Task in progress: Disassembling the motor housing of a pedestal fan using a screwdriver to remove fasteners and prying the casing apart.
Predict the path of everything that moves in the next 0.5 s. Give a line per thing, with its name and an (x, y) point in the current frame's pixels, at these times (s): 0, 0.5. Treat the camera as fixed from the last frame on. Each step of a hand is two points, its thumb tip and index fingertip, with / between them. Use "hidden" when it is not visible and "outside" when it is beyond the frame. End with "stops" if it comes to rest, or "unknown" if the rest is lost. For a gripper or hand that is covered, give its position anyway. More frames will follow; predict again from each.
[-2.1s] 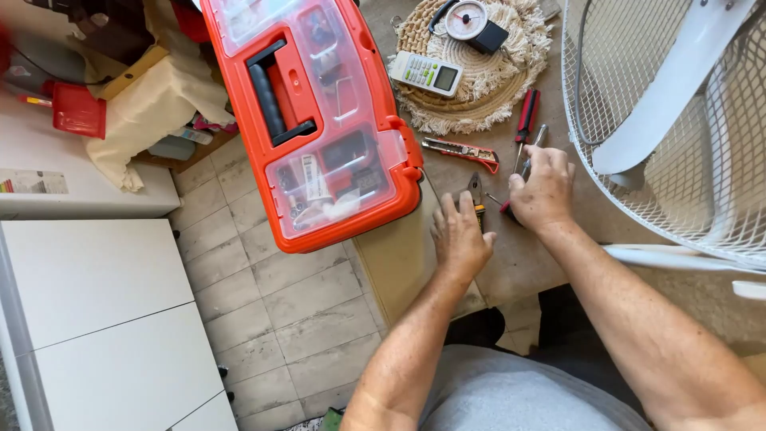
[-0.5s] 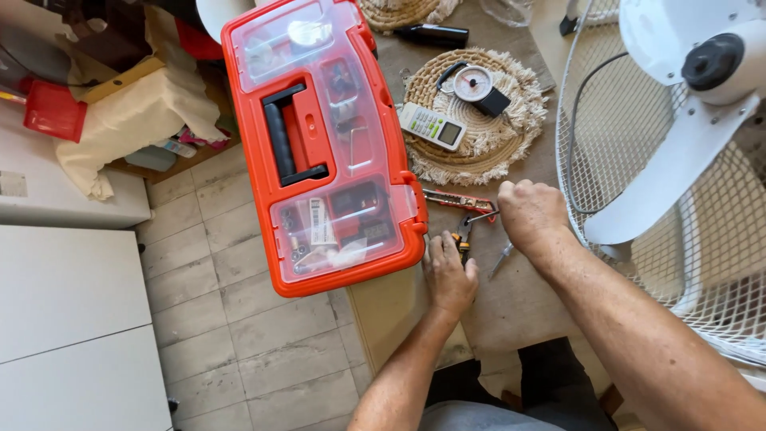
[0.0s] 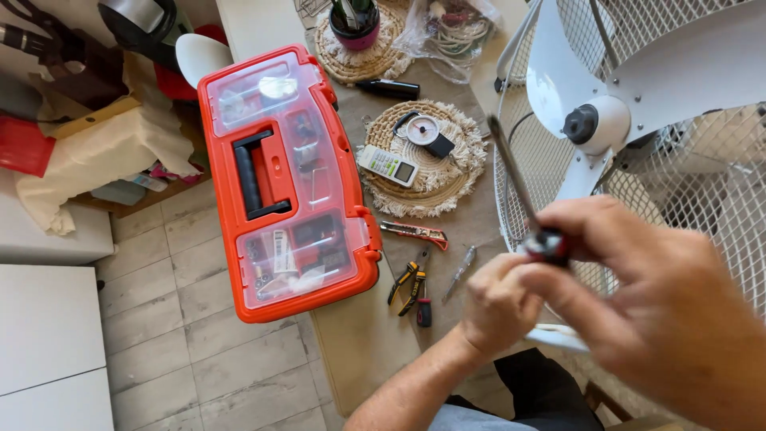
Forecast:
long red and black screwdriver: (541, 237) (725, 109)
grey power cord with plug: (503, 162) (569, 212)
left hand: (531, 277)/(528, 283) (634, 229)/(612, 227)
right hand: (527, 274)/(540, 222) (753, 118)/(712, 69)

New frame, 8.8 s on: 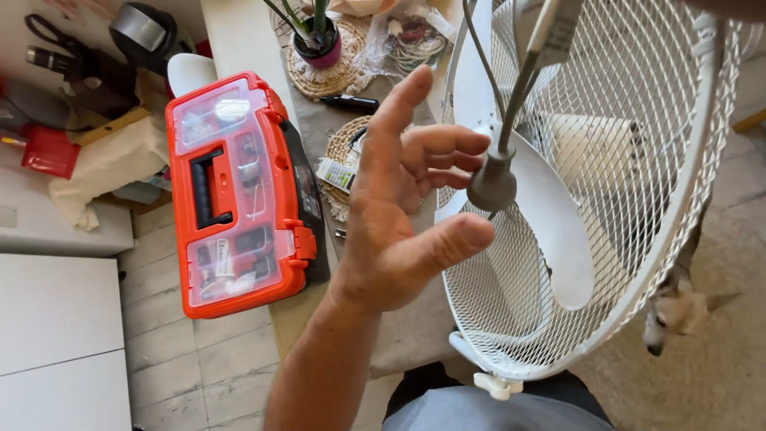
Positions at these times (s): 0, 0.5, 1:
grey power cord with plug: hidden (465, 77) (448, 58)
left hand: (486, 223)/(420, 80) (475, 104)/(486, 81) (437, 95)/(429, 80)

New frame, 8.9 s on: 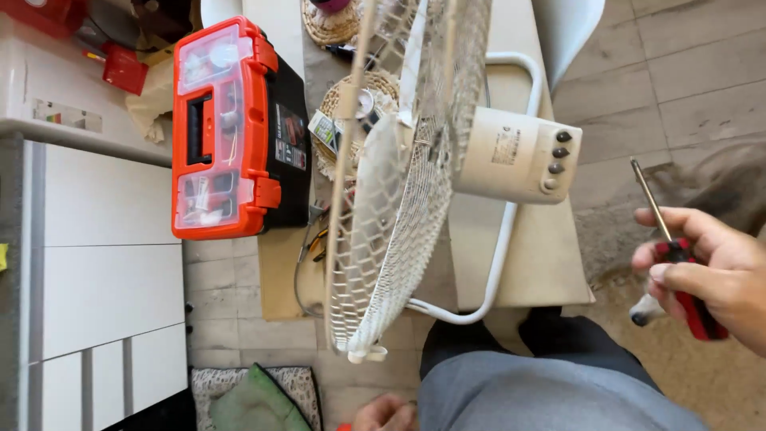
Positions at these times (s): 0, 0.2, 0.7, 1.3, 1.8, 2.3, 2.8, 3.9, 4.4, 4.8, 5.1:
long red and black screwdriver: (677, 257) (649, 250) (657, 237) (657, 206) (646, 194) (649, 161) (645, 154) (594, 177) (594, 177) (585, 176) (598, 167)
white fan with wire grille: (419, 168) (419, 168) (401, 142) (422, 122) (395, 118) (357, 114) (358, 113) (363, 108) (356, 110) stops
white motor housing cover: (517, 156) (517, 156) (518, 160) (549, 149) (521, 143) (472, 144) stops
right hand: (656, 269)/(639, 217) (639, 262)/(623, 211) (671, 263)/(662, 232) (678, 220)/(648, 203) (670, 209)/(639, 195) (666, 181)/(651, 156) (661, 177)/(651, 149) (616, 195)/(597, 181) (606, 189)/(640, 191) (592, 196)/(620, 183) (627, 173)/(621, 167)

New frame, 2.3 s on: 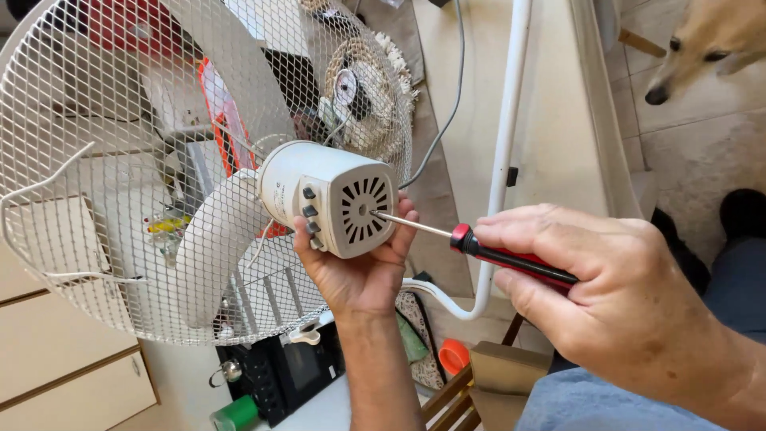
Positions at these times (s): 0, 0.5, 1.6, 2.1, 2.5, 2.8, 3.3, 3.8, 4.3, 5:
long red and black screwdriver: (473, 243) (449, 243) (450, 237) (449, 237) (446, 231) (433, 236) (444, 236) (439, 239) stops
right hand: (495, 272)/(476, 235) (474, 273)/(455, 238) (467, 265)/(461, 237) (464, 252)/(511, 254) (452, 258)/(495, 238) (475, 241)/(460, 236) (453, 257)/(497, 257) (463, 248)/(473, 246) (461, 250)/(458, 238) (506, 239)/(489, 259)

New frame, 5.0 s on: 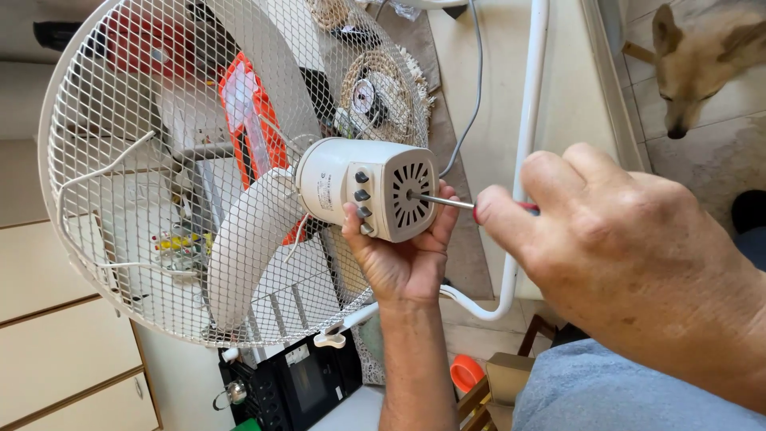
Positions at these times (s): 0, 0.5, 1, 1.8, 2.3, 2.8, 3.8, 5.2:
long red and black screwdriver: (481, 211) (486, 217) (508, 224) (554, 224) (626, 218) (609, 227) (625, 226) (716, 265)
white fan with wire grille: (257, 174) (255, 173) (254, 170) (257, 174) (292, 169) (356, 143) (349, 156) (277, 206)
white motor housing cover: (366, 187) (364, 187) (366, 188) (389, 189) (426, 192) (455, 190) (451, 186) (482, 209)
left hand: (349, 209)/(391, 169) (346, 210)/(395, 170) (349, 210)/(400, 171) (376, 215)/(415, 171) (424, 221)/(453, 176) (449, 246)/(491, 177) (472, 238)/(476, 176) (558, 261)/(551, 195)
right hand: (552, 207)/(537, 227) (516, 230)/(515, 224) (536, 250)/(554, 204) (601, 241)/(613, 209) (672, 218)/(655, 200) (616, 243)/(627, 223) (629, 248)/(619, 200) (749, 302)/(714, 236)

